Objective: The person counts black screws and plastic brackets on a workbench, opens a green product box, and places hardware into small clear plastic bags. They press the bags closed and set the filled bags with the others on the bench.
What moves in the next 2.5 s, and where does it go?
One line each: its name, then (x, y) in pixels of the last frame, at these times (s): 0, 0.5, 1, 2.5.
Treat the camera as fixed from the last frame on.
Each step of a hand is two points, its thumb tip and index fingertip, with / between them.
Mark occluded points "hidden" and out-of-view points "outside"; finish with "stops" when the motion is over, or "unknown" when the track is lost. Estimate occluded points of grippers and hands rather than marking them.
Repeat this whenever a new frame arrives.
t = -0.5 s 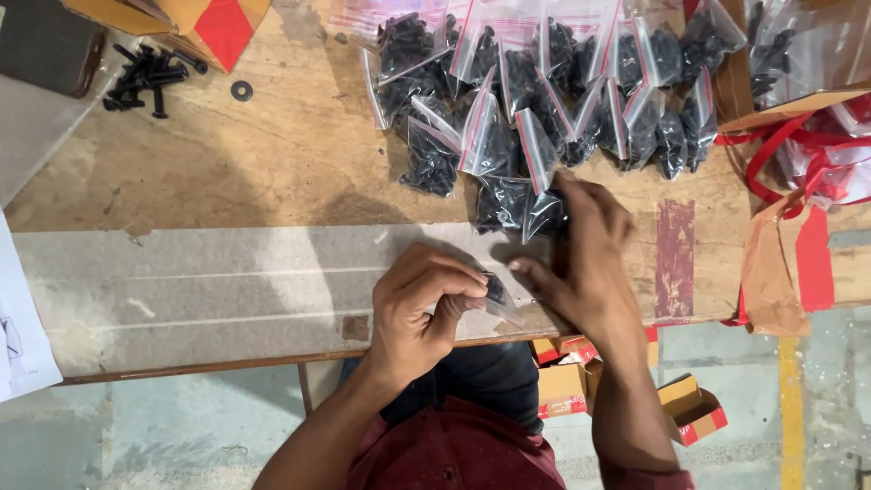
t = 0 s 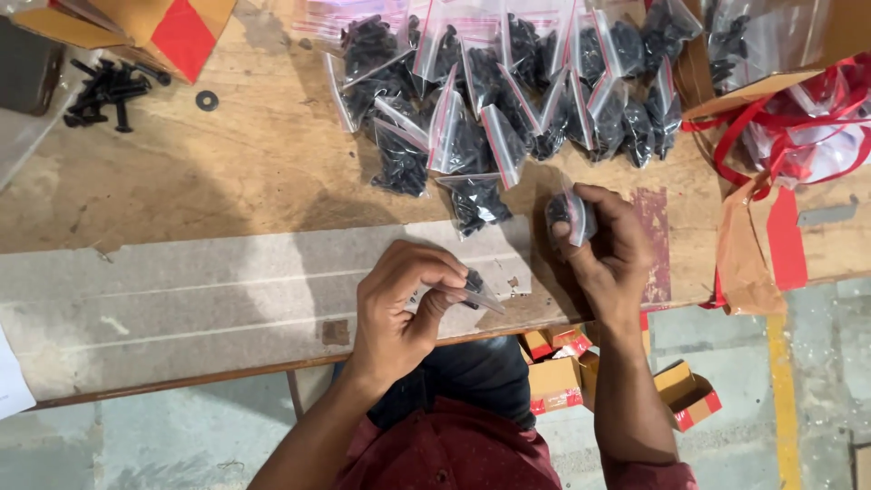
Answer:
small clear bag of black hardware: (474, 289) (478, 291) (474, 320) (453, 314)
clear zip bag of black parts: (569, 216) (501, 253) (466, 270) (435, 257)
clear zip bag of black parts: (476, 203) (476, 203) (469, 210) (474, 244)
left hand: (465, 282)/(455, 280) (482, 287)/(473, 282) (457, 301)/(464, 306) (460, 286)/(468, 258)
right hand: (560, 229)/(582, 192) (551, 255)/(545, 245) (495, 203)/(489, 172) (525, 270)/(513, 244)

